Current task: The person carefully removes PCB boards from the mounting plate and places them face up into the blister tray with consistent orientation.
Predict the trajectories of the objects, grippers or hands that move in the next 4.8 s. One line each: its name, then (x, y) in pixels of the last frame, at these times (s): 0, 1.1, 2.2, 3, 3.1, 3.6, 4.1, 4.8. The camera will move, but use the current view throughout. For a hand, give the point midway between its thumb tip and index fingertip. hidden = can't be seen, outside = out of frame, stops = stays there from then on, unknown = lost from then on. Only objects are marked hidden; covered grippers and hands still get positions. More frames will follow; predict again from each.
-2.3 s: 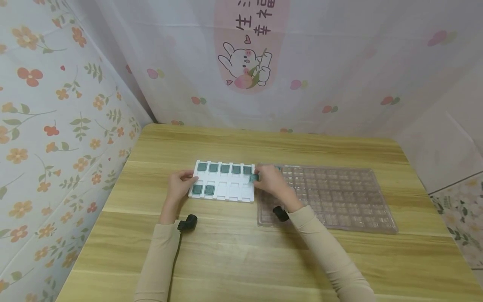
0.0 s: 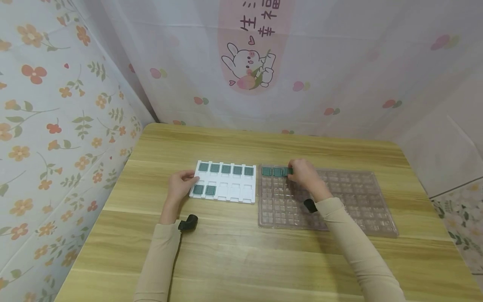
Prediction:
right hand: (291, 173) (292, 174) (282, 176) (271, 178) (269, 178) (260, 179) (250, 181) (237, 184)

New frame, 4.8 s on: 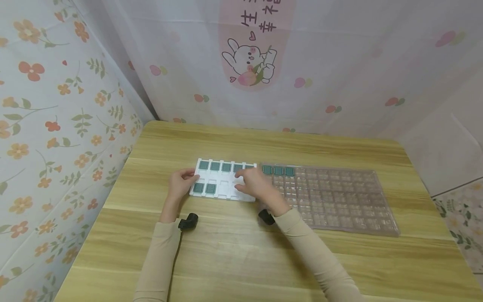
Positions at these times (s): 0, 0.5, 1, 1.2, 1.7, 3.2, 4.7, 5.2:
small green square PCB: (211, 189) (211, 189) (211, 189) (211, 189) (210, 188) (210, 189) (239, 178) (249, 177)
right hand: (238, 182) (226, 186) (218, 189) (216, 190) (215, 190) (215, 190) (241, 180) (252, 179)

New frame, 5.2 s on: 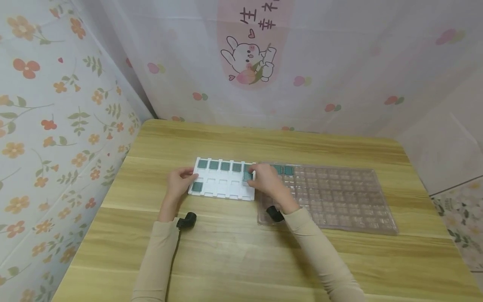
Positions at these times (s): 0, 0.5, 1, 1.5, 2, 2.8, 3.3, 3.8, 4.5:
small green square PCB: (248, 176) (257, 177) (263, 178) stops
right hand: (251, 178) (260, 179) (267, 180) (270, 179) (269, 179) (269, 179) (268, 179) (261, 180) (244, 180)

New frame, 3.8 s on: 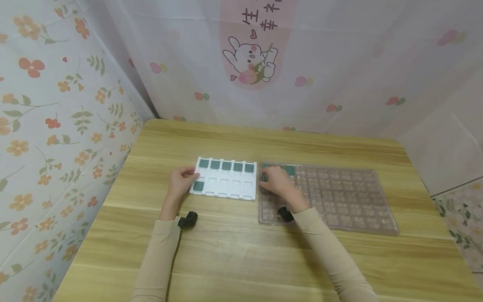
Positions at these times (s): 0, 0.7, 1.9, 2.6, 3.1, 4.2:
right hand: (262, 180) (245, 180) (219, 186) (205, 186) stops

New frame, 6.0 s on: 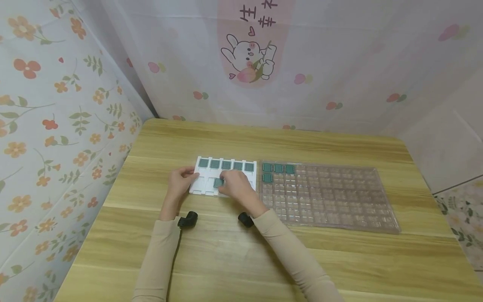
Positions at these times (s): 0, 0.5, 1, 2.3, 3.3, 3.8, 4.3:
small green square PCB: (218, 183) (225, 181) (235, 180) (266, 179) (278, 178) stops
right hand: (222, 184) (229, 182) (238, 181) (269, 180) (283, 179) stops

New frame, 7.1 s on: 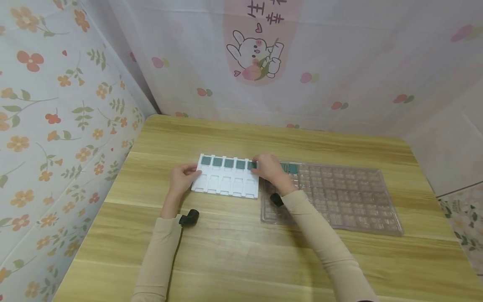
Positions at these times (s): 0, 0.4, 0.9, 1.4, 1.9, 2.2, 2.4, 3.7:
small green square PCB: (252, 165) (252, 165) (252, 165) (253, 166) (258, 167) (262, 169) (265, 169) (287, 176)
right hand: (254, 167) (254, 167) (254, 166) (256, 166) (260, 168) (263, 170) (265, 171) (290, 178)

